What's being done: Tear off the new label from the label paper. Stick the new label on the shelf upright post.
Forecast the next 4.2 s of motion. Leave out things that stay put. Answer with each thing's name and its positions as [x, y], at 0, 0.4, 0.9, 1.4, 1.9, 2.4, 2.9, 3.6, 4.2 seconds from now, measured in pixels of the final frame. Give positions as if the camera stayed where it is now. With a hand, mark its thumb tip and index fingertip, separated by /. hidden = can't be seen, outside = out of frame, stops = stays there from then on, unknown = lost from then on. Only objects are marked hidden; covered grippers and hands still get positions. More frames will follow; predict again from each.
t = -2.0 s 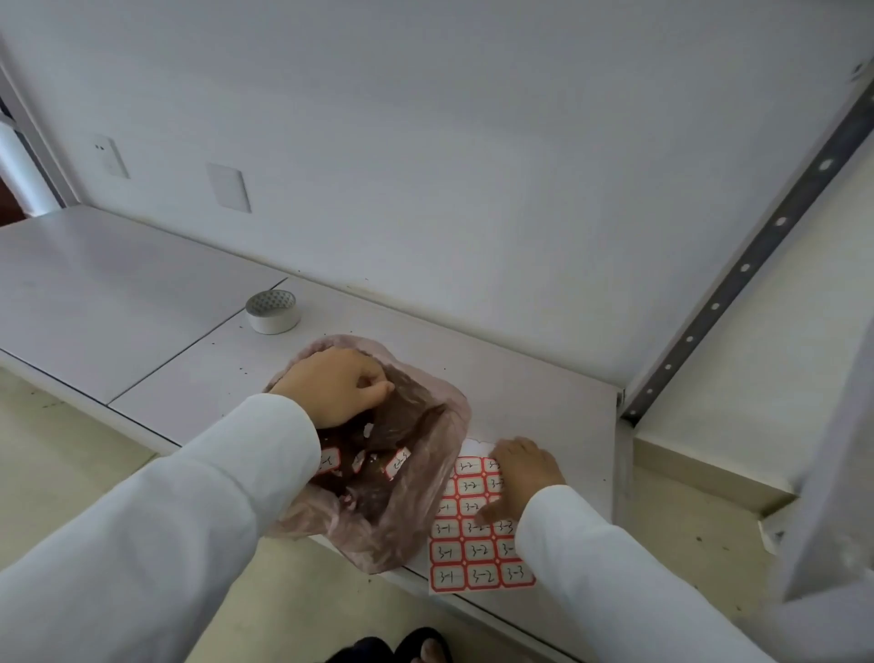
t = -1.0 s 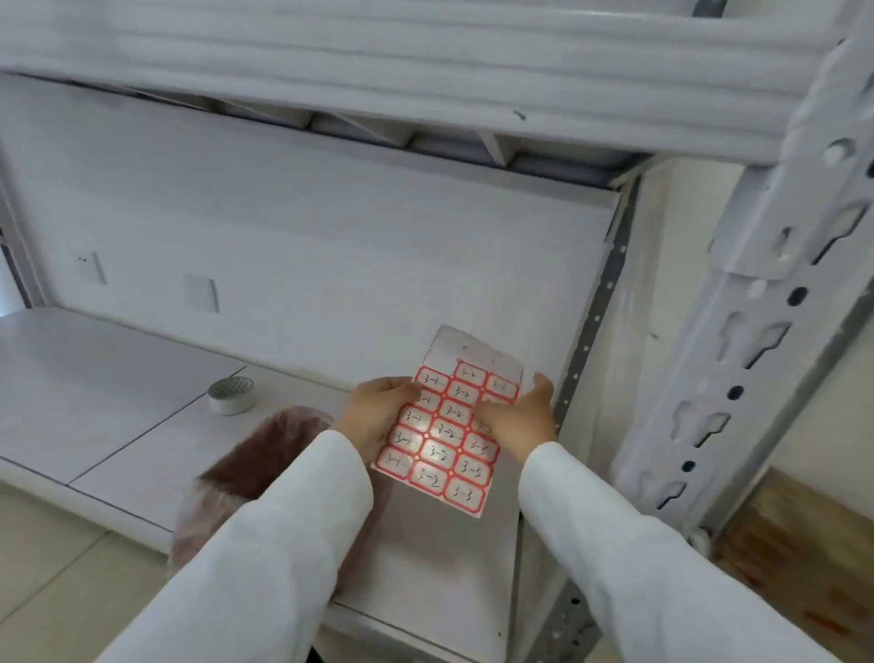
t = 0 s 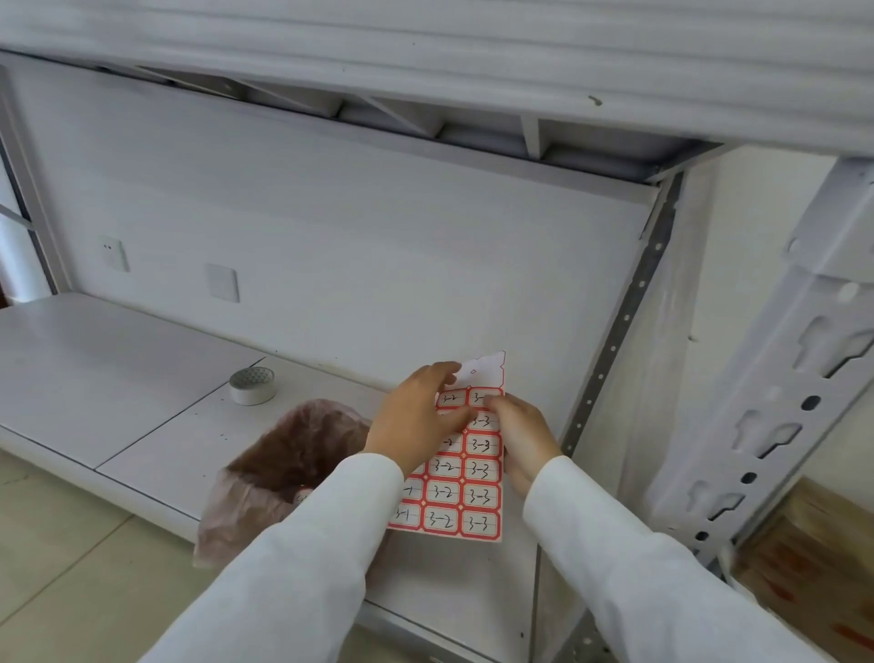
sheet of red-bordered labels: [448, 448] [462, 445] [476, 455] [414, 448] [407, 457] [407, 468] [410, 480] [465, 519] [432, 549]
red-bordered 3-2 label: [452, 398] [466, 396] [475, 404] [405, 397] [387, 407] [391, 419] [394, 427] [389, 410] [403, 426]
left hand: [475, 401]/[459, 357] [476, 406]/[446, 365] [469, 405]/[462, 394] [401, 399]/[398, 393] [382, 410]/[368, 415] [385, 418]/[376, 424] [389, 427]/[380, 430] [373, 410]/[376, 418] [391, 420]/[390, 430]
right hand: [487, 400]/[466, 399] [503, 390]/[482, 400] [516, 390]/[498, 406] [444, 380]/[435, 394] [422, 386]/[414, 397] [426, 402]/[420, 415] [427, 411]/[416, 423] [490, 467]/[487, 478] [449, 422]/[445, 437]

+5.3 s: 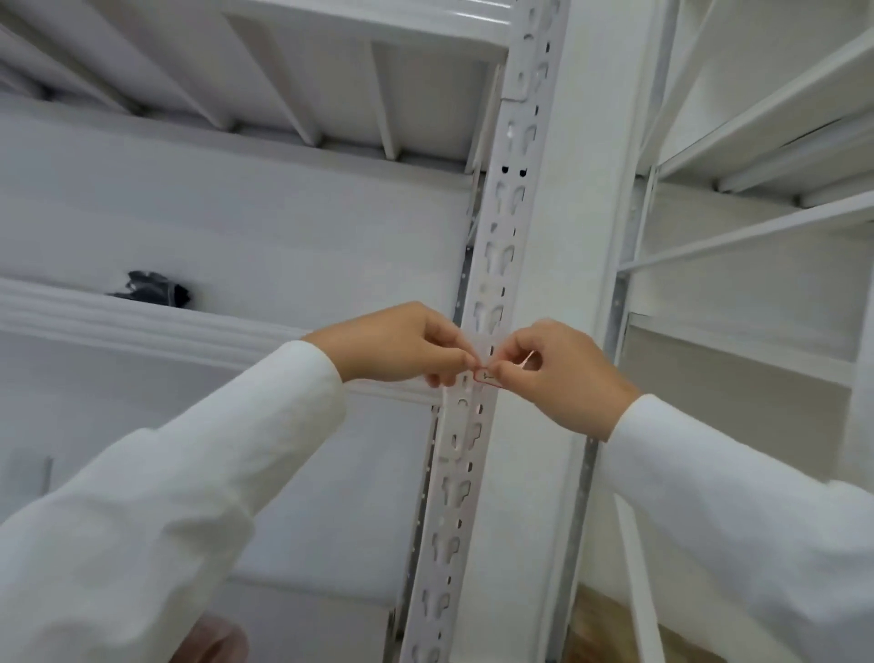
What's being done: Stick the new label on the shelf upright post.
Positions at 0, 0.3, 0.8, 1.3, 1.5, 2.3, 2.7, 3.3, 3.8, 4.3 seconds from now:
red-bordered 3-2 label: [488, 376] [526, 356] [487, 341] [483, 345] stops
left hand: [476, 360]/[484, 374] [453, 305]/[457, 299] [457, 311]/[477, 313] [459, 317]/[479, 313] [460, 321]/[478, 315] [480, 339]/[476, 326] [479, 336]/[475, 328] [485, 330]/[478, 328] [471, 352]/[481, 329] [474, 336]/[481, 327]
right hand: [483, 362]/[489, 375] [530, 342]/[525, 352] [491, 333]/[489, 316] [490, 331]/[513, 306] [490, 331]/[513, 309] [485, 333]/[510, 311] [479, 330]/[506, 312] [471, 325]/[481, 354] [475, 357]/[474, 349] [481, 357]/[478, 355]

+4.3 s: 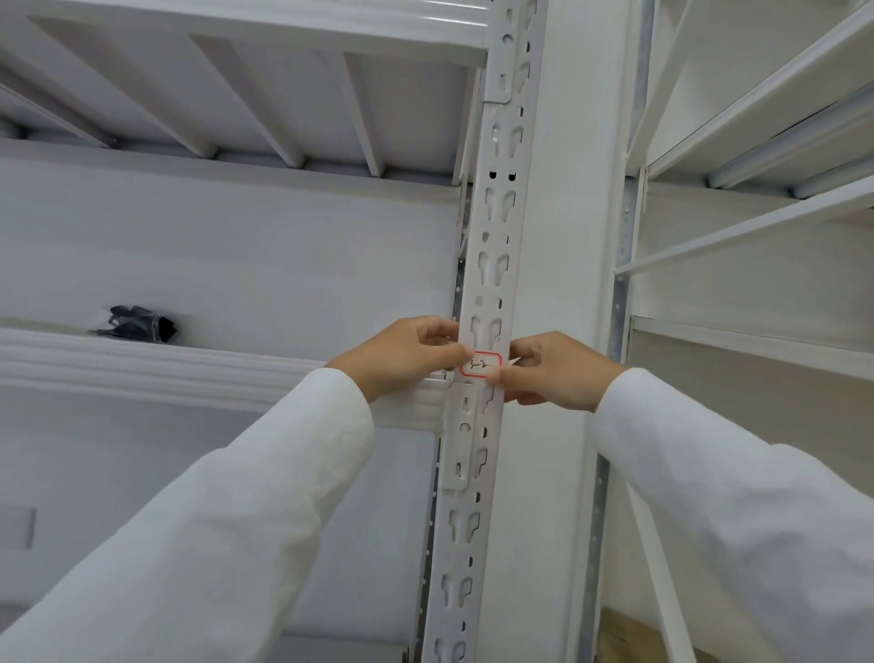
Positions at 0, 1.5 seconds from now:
left hand: [471, 353]/[479, 343] [470, 375]/[484, 352]
right hand: [480, 376]/[477, 373] [477, 379]/[474, 391]

